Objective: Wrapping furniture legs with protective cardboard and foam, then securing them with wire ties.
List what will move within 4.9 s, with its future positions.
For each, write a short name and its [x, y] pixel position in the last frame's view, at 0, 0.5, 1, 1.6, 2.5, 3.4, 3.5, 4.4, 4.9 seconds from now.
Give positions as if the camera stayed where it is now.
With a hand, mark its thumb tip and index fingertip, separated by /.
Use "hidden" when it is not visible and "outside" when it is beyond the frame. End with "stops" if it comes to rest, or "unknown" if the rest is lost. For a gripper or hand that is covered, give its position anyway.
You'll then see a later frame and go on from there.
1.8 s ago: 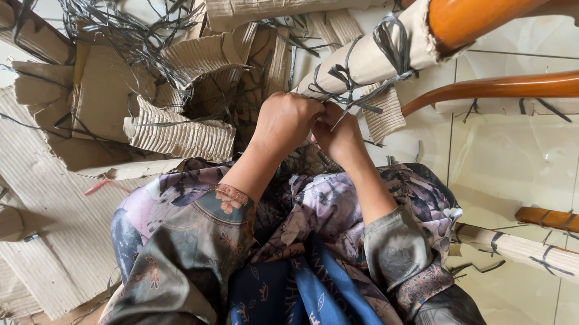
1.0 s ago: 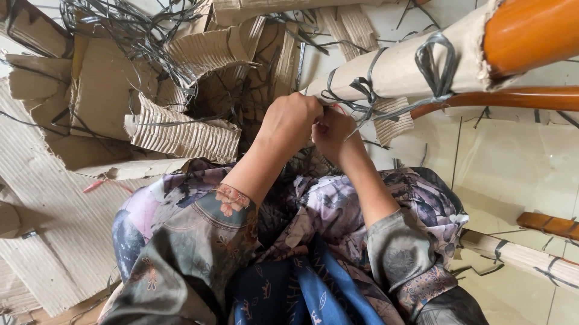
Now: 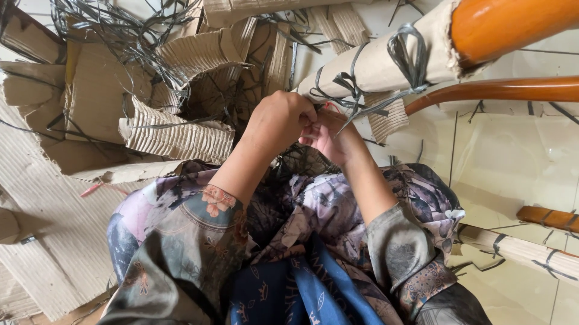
dark grey plastic tie string: [317, 106] [316, 107] [315, 107] [315, 110] [311, 111] [336, 108] [337, 108] [332, 108] [331, 108]
left hand: [305, 122]/[311, 124] [304, 124]/[307, 121] [302, 125]/[309, 125] [299, 125]/[303, 125] [309, 138]/[303, 123] [337, 127]/[336, 121] [334, 122]/[332, 117] [323, 114]/[327, 116] [322, 116]/[325, 120]
right hand: [310, 111]/[309, 116] [313, 111]/[308, 118] [315, 110]/[308, 118] [318, 114]/[309, 120] [324, 102]/[323, 110] [335, 114]/[338, 117] [338, 110]/[337, 114] [328, 119]/[332, 117] [327, 123]/[330, 120]

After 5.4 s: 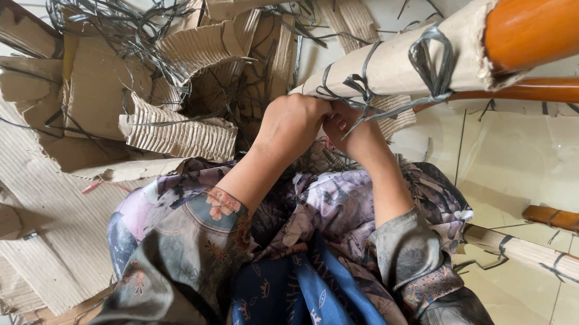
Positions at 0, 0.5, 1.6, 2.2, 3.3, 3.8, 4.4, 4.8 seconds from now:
dark grey plastic tie string: [329, 105] [325, 104] [323, 106] [322, 106] [319, 108] stops
left hand: [319, 115]/[319, 120] [318, 118]/[317, 124] [315, 125]/[316, 126] [314, 128]/[316, 129] [314, 133]/[315, 129] [313, 138]/[307, 131] [304, 130]/[303, 129] [303, 125]/[306, 128]
right hand: [323, 120]/[328, 114] [318, 125]/[324, 127] [318, 126]/[324, 129] [319, 127]/[325, 131] [321, 133]/[323, 133] [313, 135]/[316, 132] [311, 134]/[315, 136] [308, 128]/[315, 133]

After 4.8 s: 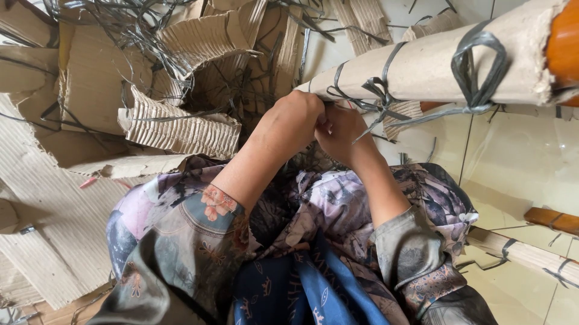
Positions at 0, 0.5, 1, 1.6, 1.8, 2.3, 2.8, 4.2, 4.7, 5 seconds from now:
dark grey plastic tie string: [323, 102] [319, 103] [319, 105] [319, 107] [320, 107] [322, 105] [327, 109] [337, 107] stops
left hand: [310, 119]/[313, 123] [305, 117]/[315, 122] [306, 122]/[315, 126] [307, 123]/[305, 110] [312, 123]/[309, 116] [316, 115]/[313, 120] [319, 127]/[312, 123] [332, 114]/[337, 115] [333, 109]/[332, 109] [329, 111]/[331, 109]
right hand: [315, 123]/[322, 128] [318, 120]/[319, 122] [326, 112]/[326, 115] [328, 101]/[336, 111] [333, 97]/[334, 108] [326, 114]/[334, 128] [333, 125]/[336, 127] [344, 126]/[338, 132] [335, 116]/[343, 101] [334, 115]/[340, 98]

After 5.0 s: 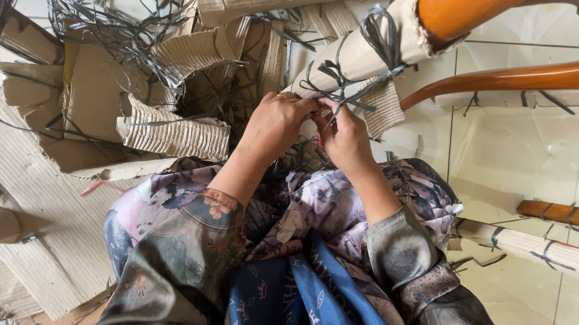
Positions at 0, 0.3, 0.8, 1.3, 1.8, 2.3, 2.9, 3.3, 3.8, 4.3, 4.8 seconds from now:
right hand: [317, 118]/[321, 101] [312, 119]/[318, 101] [314, 114]/[317, 105] [310, 120]/[311, 115] [310, 119]/[312, 119] [310, 119]/[313, 121] [309, 120]/[310, 124] stops

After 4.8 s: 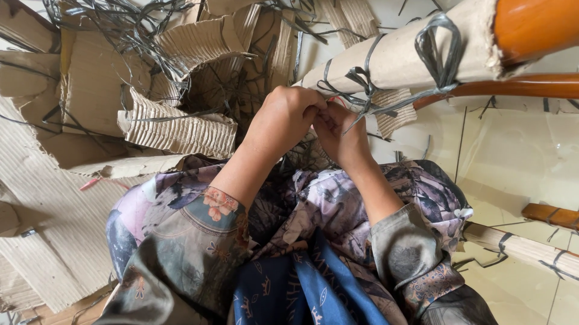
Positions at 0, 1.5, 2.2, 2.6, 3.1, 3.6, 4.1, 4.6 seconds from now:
dark grey plastic tie string: [324, 102] [321, 104] [321, 105] [321, 105] [321, 105] [319, 107] [317, 111] [311, 106]
left hand: [314, 107]/[322, 106] [309, 113]/[314, 113] [308, 113]/[314, 114] [307, 113]/[312, 115] [303, 114]/[309, 118] [301, 115]/[306, 118] [293, 123]/[299, 120] [289, 135]/[294, 131]
right hand: [317, 118]/[316, 119] [312, 123]/[313, 123] [311, 123]/[312, 126] [310, 124]/[310, 125] [306, 127]/[309, 131] [305, 129]/[310, 133] [303, 136]/[303, 140] [306, 146]/[305, 152]

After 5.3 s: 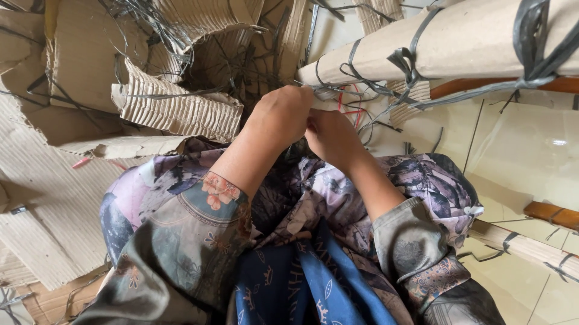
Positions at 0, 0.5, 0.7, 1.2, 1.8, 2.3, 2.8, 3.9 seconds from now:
dark grey plastic tie string: [321, 88] [319, 87] [320, 84] [324, 81] [327, 80] [339, 88] [334, 80] [325, 80]
left hand: [295, 112]/[301, 105] [313, 101]/[300, 93] [316, 91]/[299, 84] [307, 85]/[299, 85] [300, 87]/[297, 90] [328, 95]/[342, 95] [326, 89]/[325, 94] [314, 83]/[320, 76]
right hand: [308, 125]/[305, 133] [325, 101]/[334, 97] [327, 89]/[333, 98] [340, 89]/[338, 93] [343, 79]/[337, 88] [334, 98]/[334, 106] [349, 98]/[337, 89] [327, 93]/[330, 82]

